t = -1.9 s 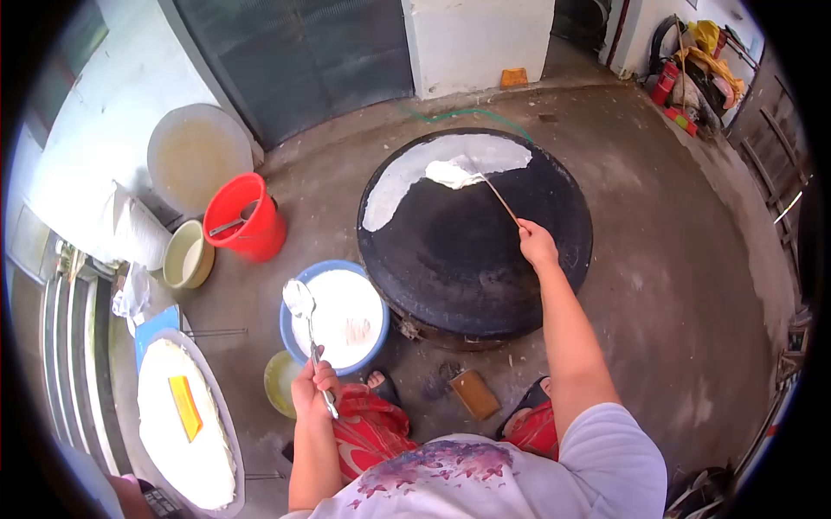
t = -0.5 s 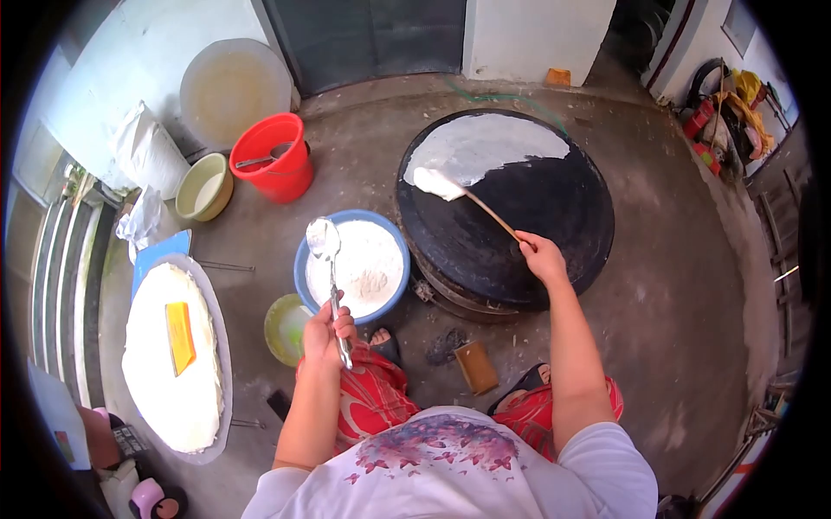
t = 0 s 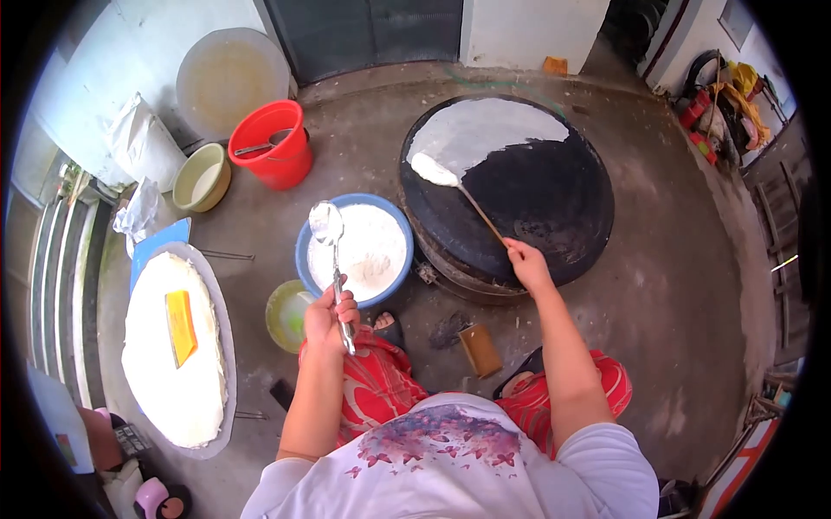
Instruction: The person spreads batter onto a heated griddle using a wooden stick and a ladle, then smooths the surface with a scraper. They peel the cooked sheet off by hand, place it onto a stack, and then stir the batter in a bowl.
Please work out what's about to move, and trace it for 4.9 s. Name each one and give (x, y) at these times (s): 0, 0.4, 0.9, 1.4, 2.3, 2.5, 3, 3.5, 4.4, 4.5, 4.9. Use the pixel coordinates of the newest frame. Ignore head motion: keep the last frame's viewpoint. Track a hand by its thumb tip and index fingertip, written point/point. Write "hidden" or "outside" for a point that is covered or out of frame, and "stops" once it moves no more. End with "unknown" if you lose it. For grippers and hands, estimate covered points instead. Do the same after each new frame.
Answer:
long wooden spreading stick: (482, 214) (483, 248) (422, 230) (433, 261) (440, 267) (477, 289) (485, 288) (518, 295) (589, 269) (596, 259) (611, 238)
metal ladle: (336, 270) (328, 273) (323, 276) (318, 279) (327, 278) (328, 278) (335, 277) (349, 275) (370, 265) (371, 262) (382, 257)
right hand: (510, 249)/(508, 240) (490, 313)/(494, 295) (417, 261)/(431, 229) (417, 297)/(443, 263) (433, 307)/(449, 271) (459, 322)/(486, 288) (488, 327)/(502, 294) (520, 326)/(524, 301) (593, 310)/(597, 286) (596, 295)/(602, 273) (614, 274)/(616, 253)

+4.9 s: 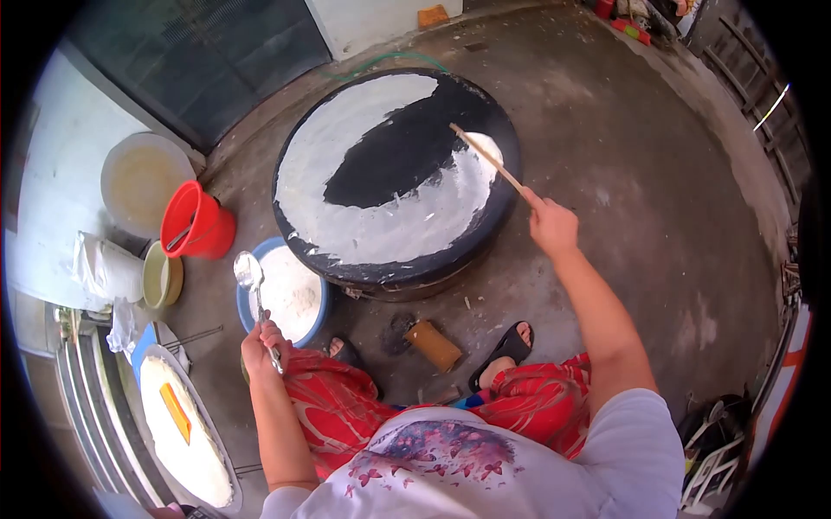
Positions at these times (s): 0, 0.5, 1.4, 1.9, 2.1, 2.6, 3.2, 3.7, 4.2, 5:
long wooden spreading stick: (512, 180) (492, 137) (482, 110) (477, 88) (490, 116) (437, 136) (420, 143) (389, 174) (407, 170) (389, 206)
metal ladle: (260, 309) (270, 298) (273, 286) (271, 283) (267, 287) (262, 301) (257, 309) (254, 313) (248, 319) (253, 323)
left hand: (257, 320)/(265, 313) (265, 311)/(273, 301) (267, 302)/(276, 291) (266, 300)/(275, 289) (262, 304)/(270, 293) (258, 317)/(264, 307) (254, 326)/(261, 315) (252, 328)/(259, 318) (249, 333)/(254, 325) (253, 335)/(258, 326)
right hand: (534, 221)/(524, 196) (524, 166)/(510, 146) (515, 125)/(499, 111) (493, 110)/(484, 97) (508, 138)/(502, 129) (461, 150)/(455, 146) (436, 158)/(432, 152) (419, 190)/(414, 181) (429, 193)/(424, 185) (424, 243)/(413, 221)

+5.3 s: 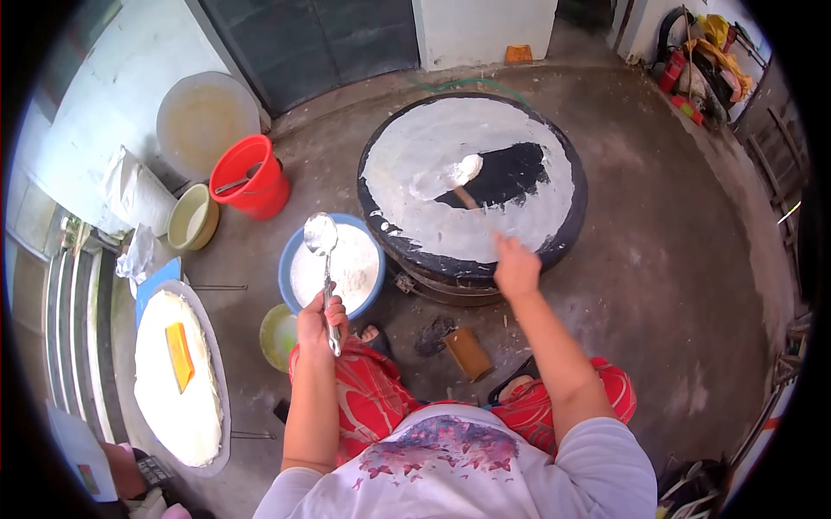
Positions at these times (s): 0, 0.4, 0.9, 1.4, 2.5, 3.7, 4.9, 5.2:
long wooden spreading stick: (483, 221) (521, 199) (548, 191) (558, 209) (519, 213) (510, 241) (563, 235) (555, 241)
right hand: (506, 256)/(501, 236) (540, 236)/(537, 218) (552, 227)/(557, 213) (560, 239)/(565, 228) (540, 238)/(537, 229) (520, 281)/(520, 257) (583, 261)/(579, 254) (567, 267)/(564, 255)

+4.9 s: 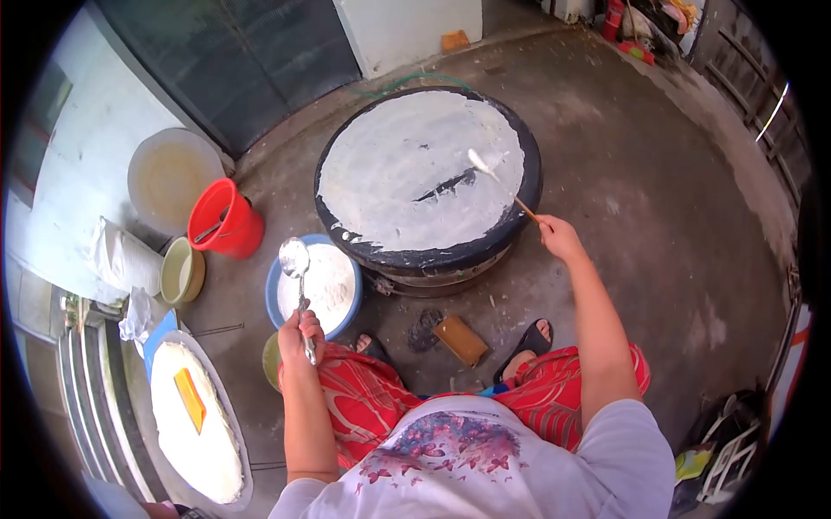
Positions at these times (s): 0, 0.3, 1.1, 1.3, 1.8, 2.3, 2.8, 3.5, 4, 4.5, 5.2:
long wooden spreading stick: (518, 201) (512, 210) (462, 250) (458, 248) (444, 241) (467, 263) (452, 291) (461, 220) (452, 195) (453, 209) (428, 188)
metal ladle: (303, 297) (299, 286) (369, 274) (381, 264) (389, 252) (269, 276) (308, 328) (317, 324) stops
left hand: (295, 309)/(305, 301) (292, 305)/(304, 293) (360, 300)/(367, 285) (375, 286)/(380, 272) (376, 265)/(392, 259) (253, 303)/(269, 286) (291, 335)/(307, 336) (285, 393)/(273, 375) stops
right hand: (545, 222)/(539, 216) (530, 232)/(525, 221) (486, 275)/(482, 263) (480, 273)/(474, 261) (466, 273)/(462, 258) (478, 283)/(474, 275) (465, 331)/(463, 295) (473, 253)/(478, 230) (465, 213)/(459, 202) (475, 225)/(471, 213) (441, 205)/(432, 198)

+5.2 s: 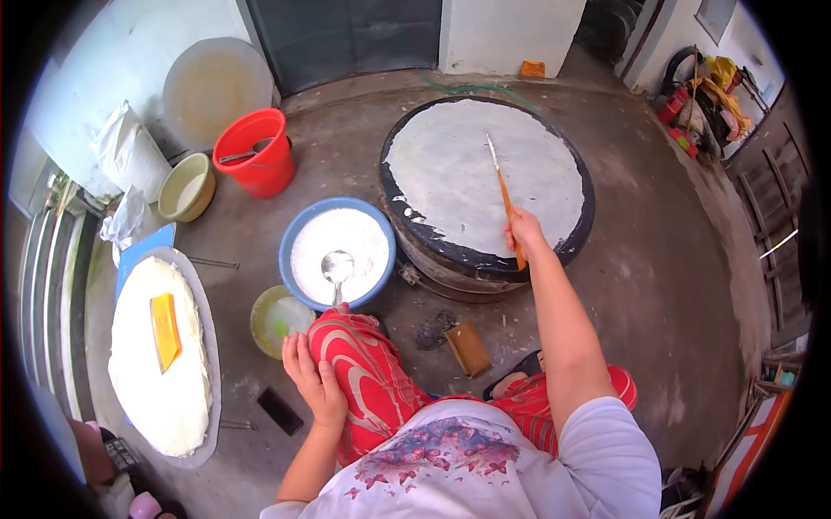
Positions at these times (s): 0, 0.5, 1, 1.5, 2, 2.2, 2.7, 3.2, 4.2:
long wooden spreading stick: (505, 197) (504, 204) (546, 247) (539, 238) (532, 273) (571, 275) (466, 276) (446, 259) (436, 285)
left hand: (325, 362)/(302, 338) (324, 361)/(303, 336) (321, 363)/(302, 340) (323, 362)/(306, 338) (322, 363)/(305, 339) (321, 364)/(301, 341) (320, 362)/(299, 339) (323, 362)/(301, 339) (286, 356)/(274, 339)
right hand: (513, 217)/(503, 208) (508, 218)/(501, 212) (553, 275)/(547, 262) (538, 273)/(543, 258) (545, 295)/(545, 282) (567, 295)/(570, 283) (499, 321)/(495, 304) (474, 292)/(469, 280) (481, 331)/(473, 303)

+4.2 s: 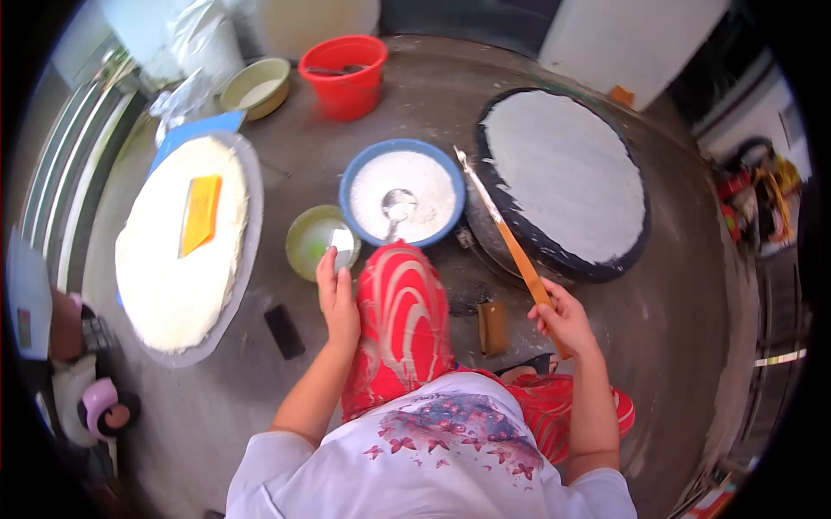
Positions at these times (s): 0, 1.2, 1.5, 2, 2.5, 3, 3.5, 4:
long wooden spreading stick: (514, 249) (361, 239) (360, 236) (362, 235) (365, 240) (369, 243) (429, 197) (435, 211)
green plastic brush: (318, 257) (308, 272) (318, 273) (310, 260) (309, 263) (314, 258) (321, 252) (329, 248)
left hand: (343, 271)/(334, 250) (311, 282)/(314, 287) (320, 283)/(322, 287) (310, 289)/(304, 284) (307, 290)/(303, 289) (314, 287)/(322, 291) (327, 281)/(317, 275) (230, 214)/(206, 194)
right hand: (541, 305)/(540, 277) (384, 237)/(377, 232) (385, 237)/(375, 232) (389, 240)/(382, 235) (393, 244)/(384, 240) (398, 248)/(391, 243) (453, 229)/(450, 221) (440, 277)/(446, 259)

